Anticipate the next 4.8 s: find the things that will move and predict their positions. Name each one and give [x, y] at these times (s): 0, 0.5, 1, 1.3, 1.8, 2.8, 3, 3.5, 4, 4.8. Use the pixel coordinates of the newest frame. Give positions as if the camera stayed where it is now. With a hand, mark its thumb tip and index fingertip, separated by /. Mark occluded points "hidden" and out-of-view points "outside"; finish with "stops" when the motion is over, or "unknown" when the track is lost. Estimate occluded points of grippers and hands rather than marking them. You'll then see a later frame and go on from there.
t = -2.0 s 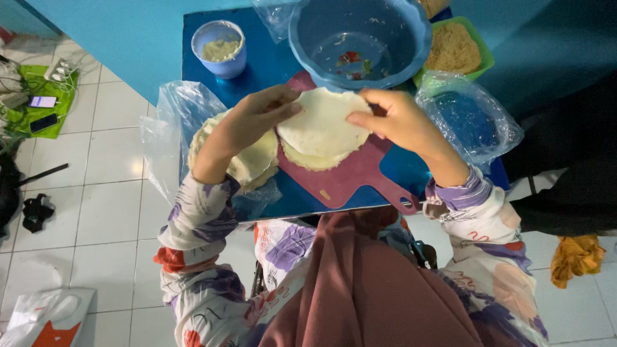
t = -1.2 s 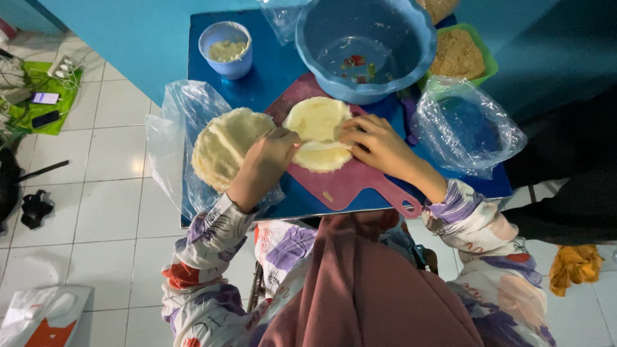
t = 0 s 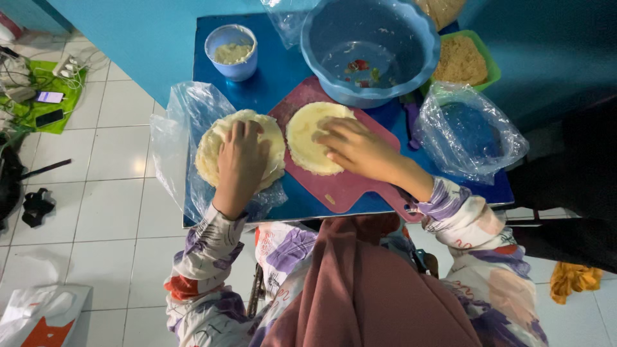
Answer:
round pale pastry wrapper: [240, 147] [247, 147] [243, 153] [260, 186] [310, 147] [326, 137] stops
left hand: [265, 144]/[261, 130] [238, 131]/[233, 122] [265, 149]/[267, 136] [258, 197]/[263, 186] [289, 137]/[300, 117] [300, 126]/[305, 111] [300, 130]/[305, 114] [271, 138]/[259, 125] [276, 141]/[260, 130] [272, 136]/[262, 131]
right hand: [329, 158]/[317, 139] [328, 159]/[316, 142] [328, 160]/[317, 144] [327, 159]/[315, 144] [328, 162]/[316, 154] [357, 127]/[348, 117] [354, 131]/[346, 119] [344, 135]/[343, 124] [338, 138]/[340, 129] [330, 140]/[333, 134]

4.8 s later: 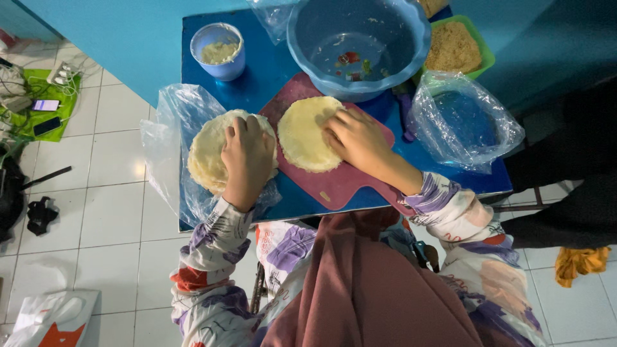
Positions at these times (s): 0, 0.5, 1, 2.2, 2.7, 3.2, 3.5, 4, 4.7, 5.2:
round pale pastry wrapper: [229, 150] [229, 149] [230, 148] [241, 143] [187, 132] [114, 78] [304, 105] [330, 98] [293, 95] [316, 119]
left hand: [266, 134]/[256, 130] [261, 134]/[253, 134] [253, 133]/[244, 134] [228, 129]/[224, 128] [146, 109]/[138, 110] [126, 75]/[98, 65] [278, 86]/[282, 75] [320, 133]/[308, 105] [294, 102]/[289, 93] [305, 113]/[307, 108]
right hand: [325, 135]/[327, 129] [292, 163]/[266, 133] [286, 166]/[264, 144] [274, 178]/[250, 160] [271, 178]/[247, 159] [272, 175]/[245, 156] [318, 107]/[305, 84] [324, 96]/[319, 72] [319, 121]/[319, 118] [321, 110]/[315, 108]

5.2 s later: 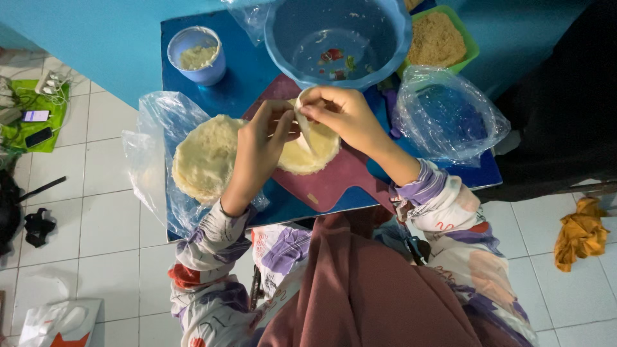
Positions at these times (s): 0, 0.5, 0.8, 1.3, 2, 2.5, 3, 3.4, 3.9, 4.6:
round pale pastry wrapper: [301, 120] [299, 116] [298, 118] [300, 117] [304, 126] [284, 114] [244, 121] [229, 119] [226, 146] [297, 137]
round pale pastry wrapper: hidden hidden hidden hidden hidden [304, 105] [306, 105] [308, 101] [374, 103] [364, 145]
left hand: [290, 114]/[292, 109] [293, 120]/[291, 116] [289, 119]/[286, 112] [292, 121]/[291, 116] [284, 121]/[292, 122] [255, 113]/[265, 110] [209, 112]/[221, 113] [181, 110]/[195, 115] [209, 112]/[212, 119] [284, 110]/[287, 104]
right hand: [307, 110]/[301, 108] [301, 116]/[304, 111] [303, 113]/[302, 111] [299, 113]/[306, 116] [304, 123]/[311, 110] [321, 106]/[315, 91] [337, 93]/[330, 87] [352, 83]/[343, 77] [377, 80]/[367, 85] [330, 132]/[323, 132]

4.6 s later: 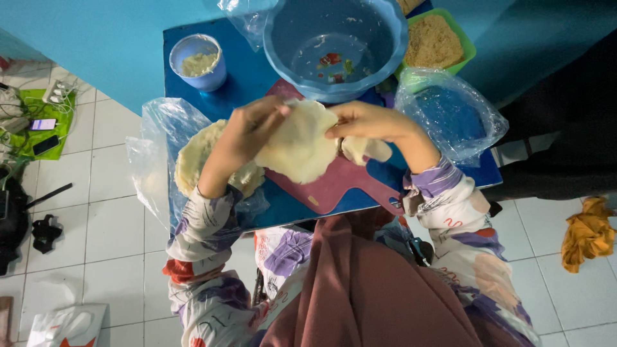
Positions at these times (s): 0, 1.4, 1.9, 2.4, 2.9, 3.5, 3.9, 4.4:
round pale pastry wrapper: [364, 147] [361, 146] [363, 146] [346, 152] [299, 138] [300, 138] [301, 138] [293, 158]
left hand: [284, 114]/[287, 108] [310, 163]/[307, 155] [307, 162]/[308, 157] [296, 130]/[333, 144] [278, 132]/[294, 119] [282, 136]/[288, 111] [285, 142]/[285, 120] [263, 147]/[239, 129]
right hand: [330, 135]/[323, 135] [334, 123]/[341, 122] [334, 124]/[342, 123] [333, 123]/[328, 112] [323, 135]/[324, 132] [325, 127]/[328, 115] [329, 129]/[333, 109] [327, 126]/[334, 115]

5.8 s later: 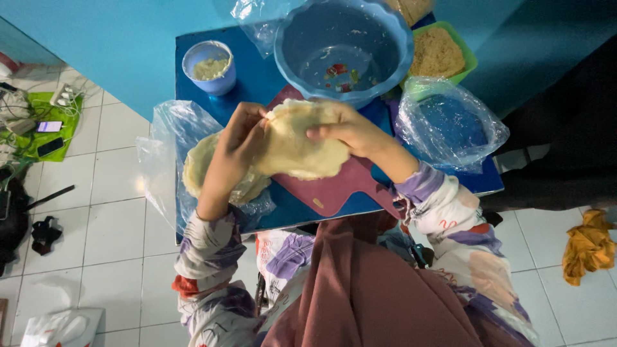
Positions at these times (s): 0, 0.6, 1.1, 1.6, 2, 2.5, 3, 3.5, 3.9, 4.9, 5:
round pale pastry wrapper: [301, 140] [283, 109] [281, 116] [284, 113] [293, 131] [291, 122] [294, 125] [316, 106] [350, 102] [301, 142] [302, 142]
thin bunch of pale pastry wrappers: [301, 140] [285, 110] [284, 116] [283, 112] [293, 128] [288, 121] [288, 124] [282, 120] [241, 137] [245, 139] [249, 138]
left hand: [265, 123]/[268, 117] [277, 139]/[298, 129] [287, 141]/[295, 121] [299, 139]/[297, 113] [291, 134]/[295, 112] [295, 139]/[297, 117] [299, 143]/[299, 117] [259, 131]/[275, 110] [211, 123]/[235, 106] [217, 118]/[232, 109] [228, 116]/[241, 114]
right hand: [311, 135]/[294, 106] [309, 142]/[294, 130] [307, 137]/[302, 126] [304, 124]/[307, 118] [312, 121]/[300, 115] [309, 109]/[310, 108] [296, 123]/[302, 111] [327, 89]/[334, 82] [351, 79]/[350, 81] [298, 157]/[309, 149] [314, 140]/[314, 136]

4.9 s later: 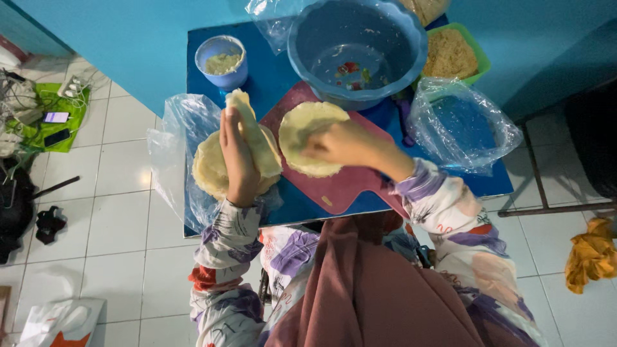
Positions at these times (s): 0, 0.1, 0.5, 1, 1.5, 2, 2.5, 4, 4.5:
round pale pastry wrapper: [313, 139] [314, 139] [314, 139] [315, 139] [319, 155] stops
thin bunch of pale pastry wrappers: [254, 135] [258, 135] [264, 134] [266, 133] [275, 116] [288, 119] [291, 120] [304, 128] [309, 120]
left hand: [227, 113]/[242, 105] [237, 111]/[250, 110] [249, 114]/[257, 119] [254, 112]/[259, 119] [268, 112]/[271, 114] [297, 132]/[287, 113] [299, 131]/[287, 114] [301, 141]/[285, 108] [272, 124]/[287, 104]
right hand: [306, 155]/[317, 147] [322, 138]/[322, 135] [347, 159]/[344, 152] [348, 154]/[347, 149] [342, 143]/[336, 137] [311, 128]/[306, 121] [306, 123]/[305, 121] [312, 116]/[304, 120] [323, 86]/[339, 93]

